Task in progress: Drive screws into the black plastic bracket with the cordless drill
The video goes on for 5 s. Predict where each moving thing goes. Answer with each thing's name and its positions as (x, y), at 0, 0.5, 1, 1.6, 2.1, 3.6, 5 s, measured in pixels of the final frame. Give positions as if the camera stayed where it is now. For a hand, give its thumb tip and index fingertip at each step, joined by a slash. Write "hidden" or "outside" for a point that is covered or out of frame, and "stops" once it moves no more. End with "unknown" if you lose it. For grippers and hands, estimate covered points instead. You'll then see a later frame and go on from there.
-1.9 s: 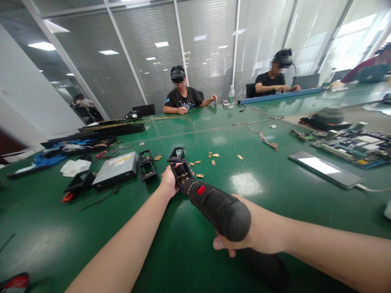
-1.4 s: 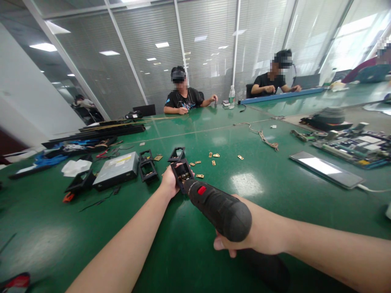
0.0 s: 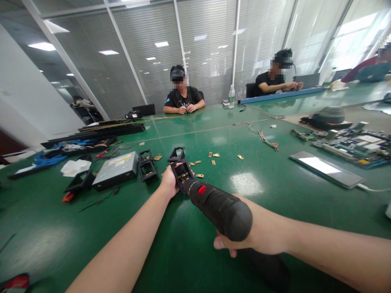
right hand: (215, 261)/(222, 239) (216, 269)/(223, 240) (215, 264)/(223, 240) (215, 262)/(223, 238) (215, 260)/(221, 237) (215, 264)/(221, 239) (215, 266)/(223, 238)

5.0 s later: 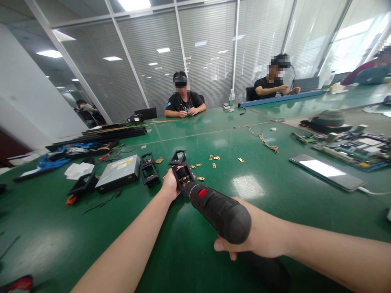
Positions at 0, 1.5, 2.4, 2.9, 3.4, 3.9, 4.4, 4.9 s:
right hand: (216, 269)/(223, 241) (216, 266)/(220, 239) (215, 264)/(219, 238) (217, 266)/(216, 238) (216, 268)/(211, 234) (215, 267)/(207, 225) (218, 265)/(204, 219) (221, 261)/(200, 200)

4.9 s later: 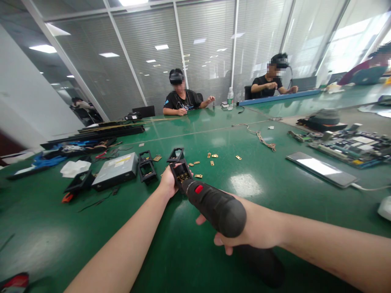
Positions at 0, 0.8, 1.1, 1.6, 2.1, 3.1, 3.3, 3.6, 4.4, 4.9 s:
right hand: (217, 255)/(197, 196) (215, 251)/(220, 231) (218, 250)/(219, 230) (218, 249)/(210, 220) (217, 248)/(215, 225) (215, 250)/(208, 219) (216, 251)/(209, 219) (215, 250)/(210, 220) (216, 250)/(211, 220) (216, 249)/(215, 226)

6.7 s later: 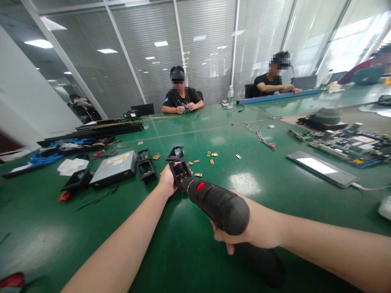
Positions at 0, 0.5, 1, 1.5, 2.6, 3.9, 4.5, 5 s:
right hand: (214, 249)/(212, 223) (214, 253)/(207, 218) (214, 251)/(209, 218) (214, 251)/(209, 221) (212, 252)/(209, 218) (214, 252)/(203, 222) (211, 247)/(210, 225) (211, 247)/(211, 225)

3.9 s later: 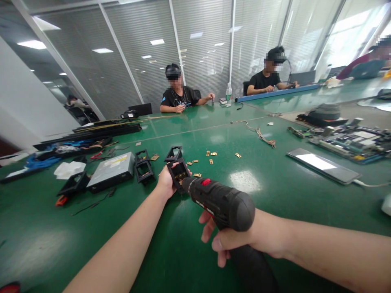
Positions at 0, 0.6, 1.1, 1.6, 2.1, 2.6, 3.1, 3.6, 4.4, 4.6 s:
black cordless drill with red switch: (229, 206) (230, 207) (230, 207) (227, 210) (230, 206) (229, 208) (225, 212) (230, 212) (226, 217) (223, 219)
right hand: (214, 259)/(202, 226) (211, 254)/(210, 229) (211, 254)/(211, 229) (227, 277)/(198, 234) (227, 263)/(201, 229) (224, 267)/(217, 242) (211, 259)/(206, 212) outside/(230, 271) (219, 283)/(213, 244) outside/(213, 255)

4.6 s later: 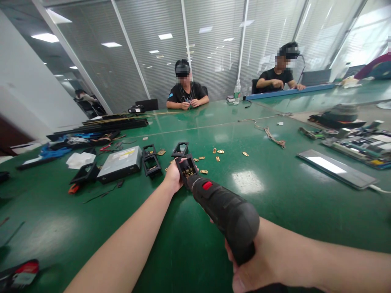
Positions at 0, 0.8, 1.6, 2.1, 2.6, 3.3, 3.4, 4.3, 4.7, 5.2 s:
black cordless drill with red switch: (232, 214) (229, 205) (220, 216) (227, 209) (230, 201) (228, 201) stops
right hand: outside/(222, 249) (227, 267)/(222, 234) (228, 281)/(222, 242) (235, 278)/(230, 251) (233, 262)/(218, 227) (232, 266)/(221, 236) (232, 267)/(224, 239) (233, 267)/(221, 235) (232, 267)/(224, 237) (232, 267)/(218, 230)

